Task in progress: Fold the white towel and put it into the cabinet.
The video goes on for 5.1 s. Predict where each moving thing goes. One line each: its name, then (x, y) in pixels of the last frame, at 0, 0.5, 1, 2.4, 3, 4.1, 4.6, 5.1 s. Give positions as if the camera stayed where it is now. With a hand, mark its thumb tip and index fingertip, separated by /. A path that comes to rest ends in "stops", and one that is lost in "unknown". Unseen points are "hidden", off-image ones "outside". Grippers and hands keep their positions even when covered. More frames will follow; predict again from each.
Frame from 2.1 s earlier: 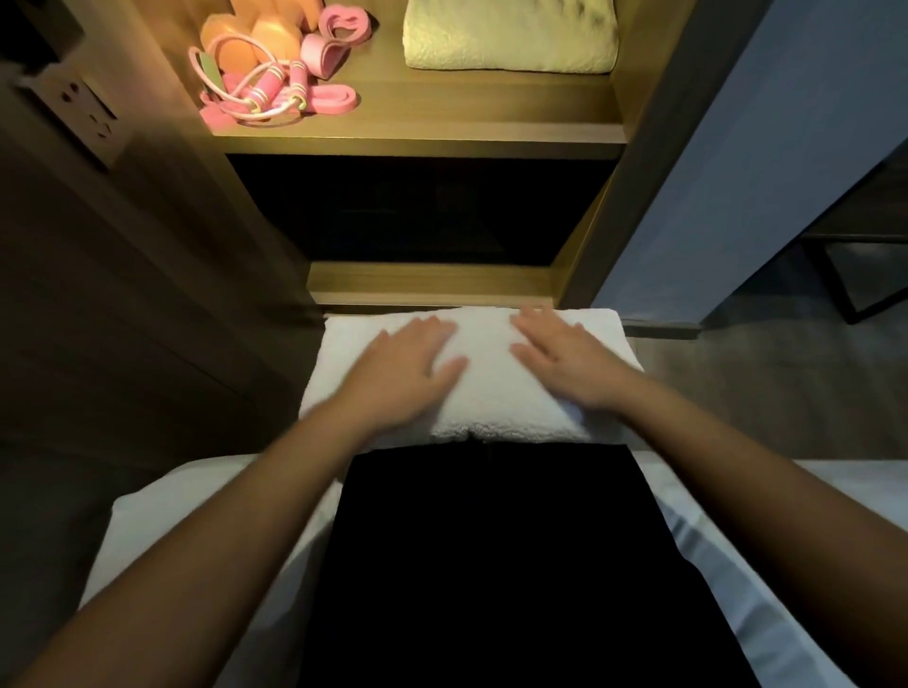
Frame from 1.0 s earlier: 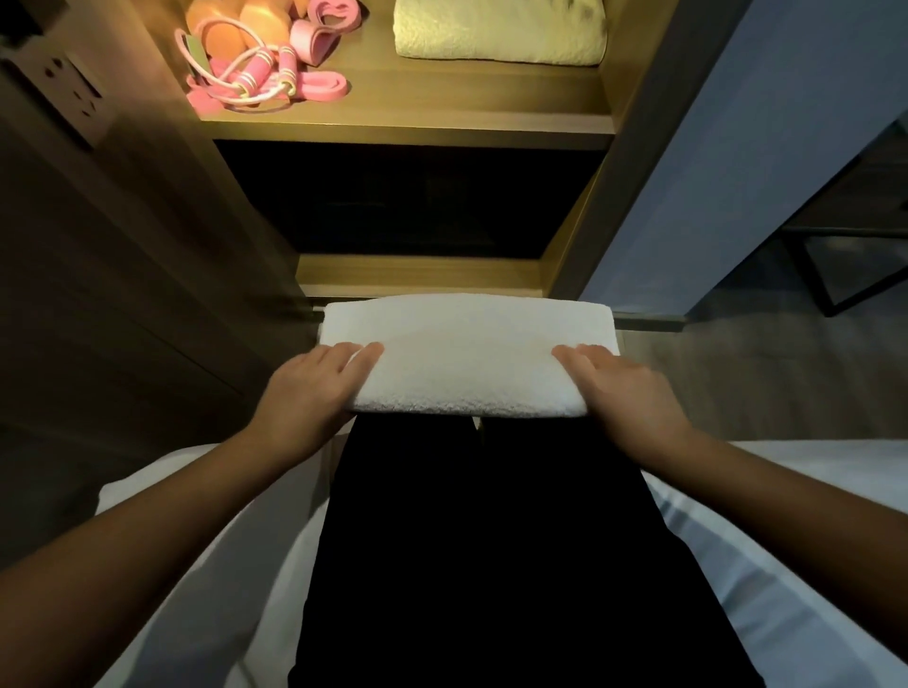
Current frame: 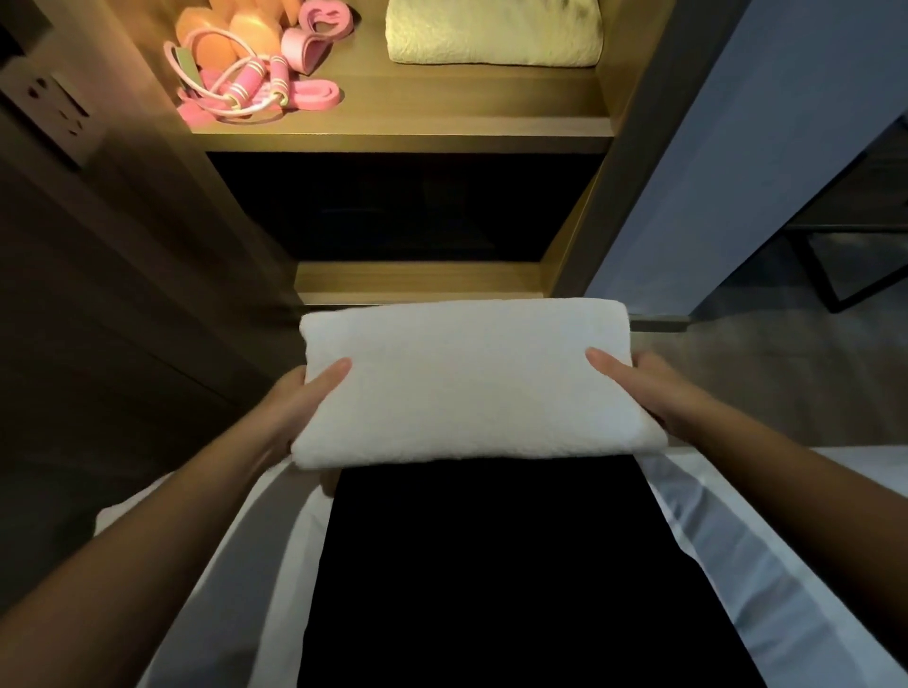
left hand: (349, 361)/(346, 382) (351, 329)/(357, 357) (346, 302)/(321, 309) (328, 308)/(335, 308) (346, 335)/(328, 314) (348, 475)/(301, 394) (336, 432)/(312, 369) (328, 386)/(336, 372)
right hand: (585, 349)/(590, 370) (556, 313)/(558, 347) (553, 311)/(549, 344) (592, 317)/(592, 308) (560, 324)/(579, 301) (449, 455)/(411, 366) (455, 429)/(423, 363) (434, 449)/(412, 353)

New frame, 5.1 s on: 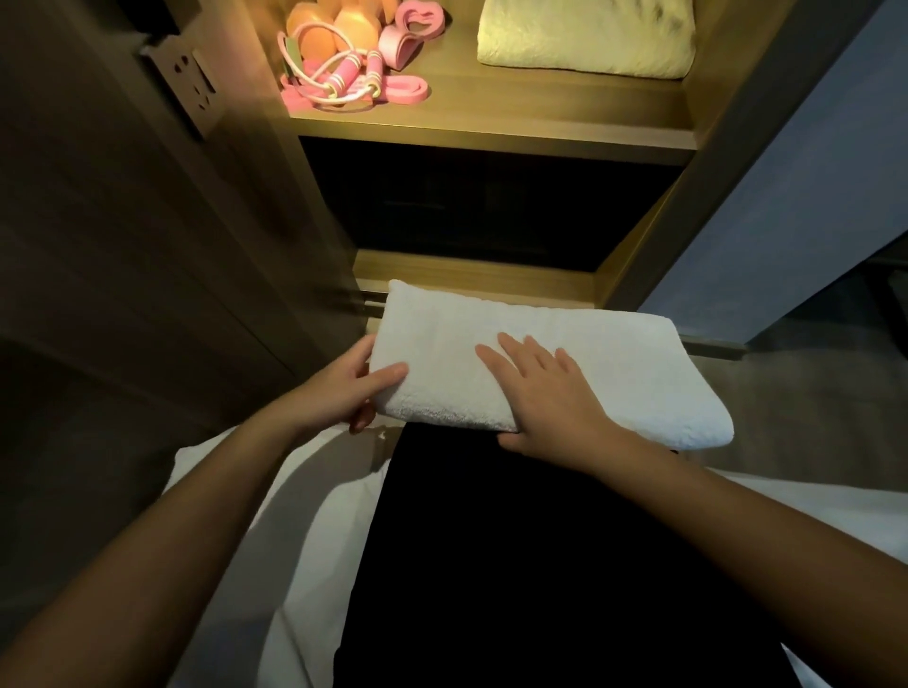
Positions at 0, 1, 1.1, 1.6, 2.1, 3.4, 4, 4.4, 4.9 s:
white towel: (539, 369) (533, 363) (530, 365) (529, 365) (537, 366) (533, 350) (562, 78) (566, 85) (581, 72)
left hand: (402, 359)/(407, 349) (448, 424)/(456, 357) (443, 423)/(457, 351) (417, 414)/(439, 350) (514, 413)/(526, 337) (412, 330)/(419, 348) (449, 65)/(455, 77) (475, 58)/(455, 52) (534, 107)/(529, 48)
right hand: (490, 435)/(480, 340) (597, 410)/(584, 364) (602, 407)/(586, 356) (630, 422)/(616, 358) (584, 435)/(581, 350) (653, 361)/(645, 372) (681, 84)/(694, 88) (677, 90)/(685, 76) (622, 137)/(616, 63)

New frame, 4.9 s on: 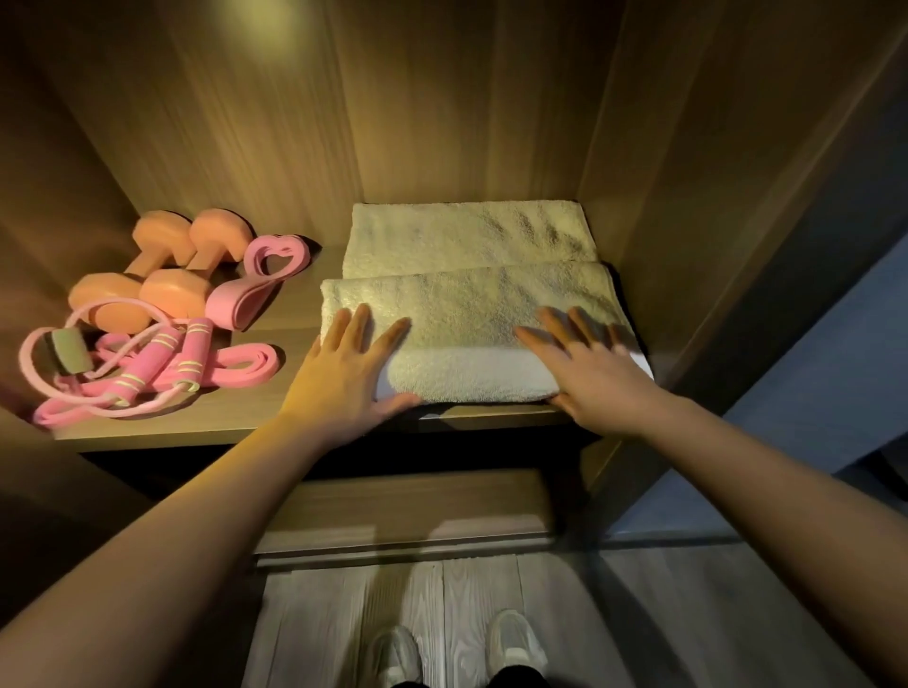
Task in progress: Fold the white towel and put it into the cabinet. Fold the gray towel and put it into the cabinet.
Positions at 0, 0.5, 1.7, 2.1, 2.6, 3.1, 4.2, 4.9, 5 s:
white towel: (475, 335) (472, 336) (482, 308) stops
left hand: (419, 394)/(402, 312) (442, 331)/(421, 284) (464, 345)/(440, 291) (786, 389)/(688, 268) outside outside outside outside outside
right hand: (546, 393)/(517, 319) (535, 345)/(535, 301) (546, 363)/(544, 315) (837, 414)/(779, 304) outside outside outside outside outside

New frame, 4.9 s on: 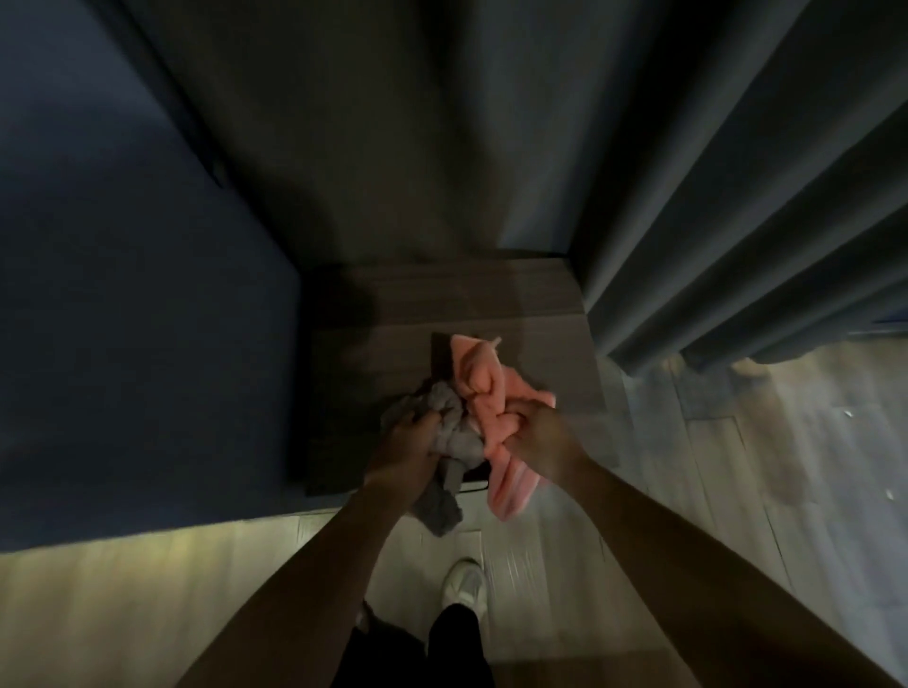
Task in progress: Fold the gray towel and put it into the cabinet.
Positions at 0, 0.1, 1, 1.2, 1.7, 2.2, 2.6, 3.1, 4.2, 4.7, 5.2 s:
gray towel: (443, 447) (434, 468) outside outside outside outside outside outside outside outside outside
pink towel: (501, 418) (495, 437) outside outside outside outside outside outside outside outside outside
left hand: (443, 435)/(442, 406) (433, 460)/(432, 423) outside outside outside outside outside outside outside outside outside
right hand: (502, 435)/(500, 427) (505, 461)/(499, 444) outside outside outside outside outside outside outside outside outside

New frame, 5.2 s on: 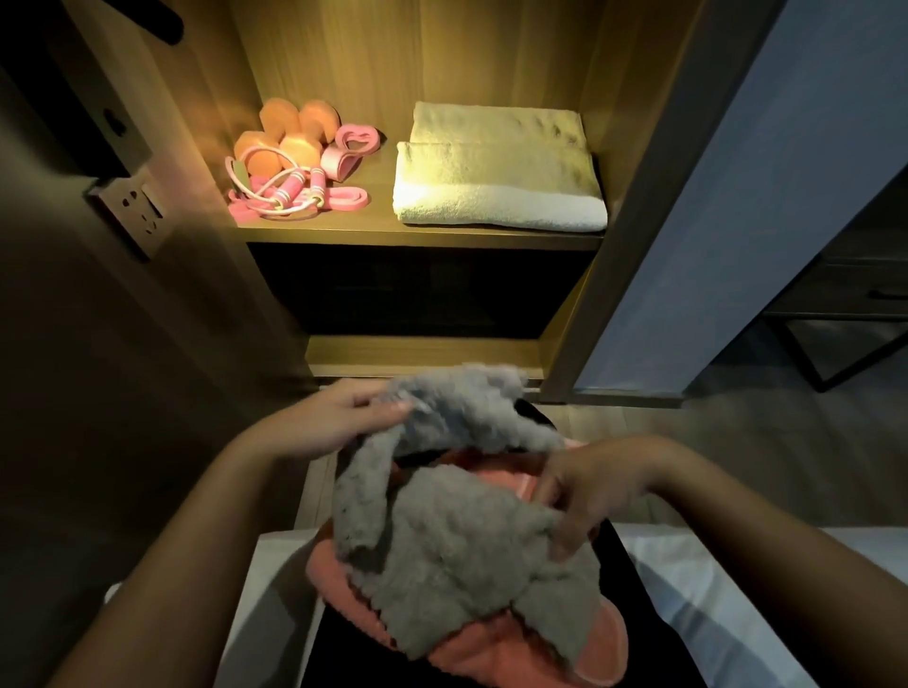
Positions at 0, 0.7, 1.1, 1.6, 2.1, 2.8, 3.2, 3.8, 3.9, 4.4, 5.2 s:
gray towel: (426, 414) (449, 359) (480, 313) (512, 278) (496, 211) (491, 214) (491, 205) (491, 208) (492, 208) (493, 224) (499, 175)
gray towel: (468, 560) (471, 493) stops
left hand: (410, 406)/(429, 413) (435, 340)/(455, 321) (424, 296)/(416, 276) (486, 183)/(477, 186) (422, 135)/(419, 156) (419, 148)/(417, 141) (483, 172)/(471, 149) (427, 237)/(410, 232) (428, 236)/(411, 230) (431, 268)/(421, 264) (417, 163)/(417, 187)
right hand: (548, 550)/(528, 550) (513, 322)/(516, 333) (519, 264)/(512, 261) (542, 185)/(537, 188) (574, 140)/(574, 156) (560, 151)/(556, 157) (499, 174)/(500, 152) (558, 236)/(566, 235) (551, 234)/(567, 235) (551, 275)/(556, 277) (579, 171)/(580, 191)

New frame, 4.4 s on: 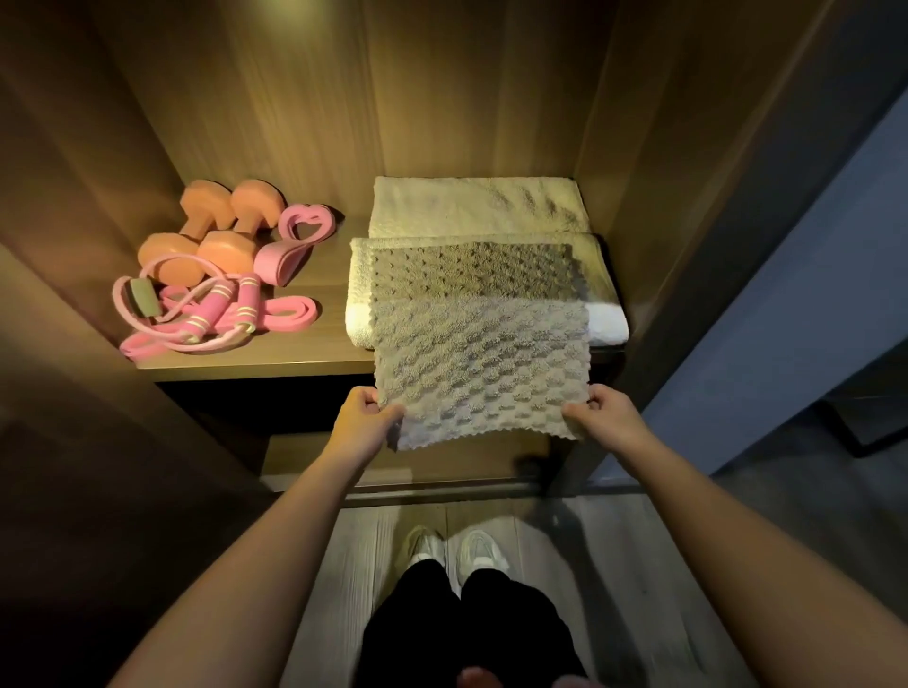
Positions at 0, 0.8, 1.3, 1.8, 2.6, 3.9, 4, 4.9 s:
gray towel: (480, 343) (485, 303) (479, 295) (478, 291) (474, 292) outside outside (480, 664)
left hand: (401, 410)/(388, 404) (369, 295)/(373, 323) (372, 252)/(370, 255) (383, 261)/(373, 264) (402, 255)/(391, 269) (242, 645)/(259, 611) (232, 656)/(250, 627) (269, 619)/(284, 643)
right hand: (560, 408)/(566, 406) (594, 290)/(596, 318) (557, 245)/(572, 245) (556, 255)/(566, 265) (548, 254)/(556, 254) (654, 647)/(639, 596) (639, 643)/(625, 622) (666, 579)/(655, 604)

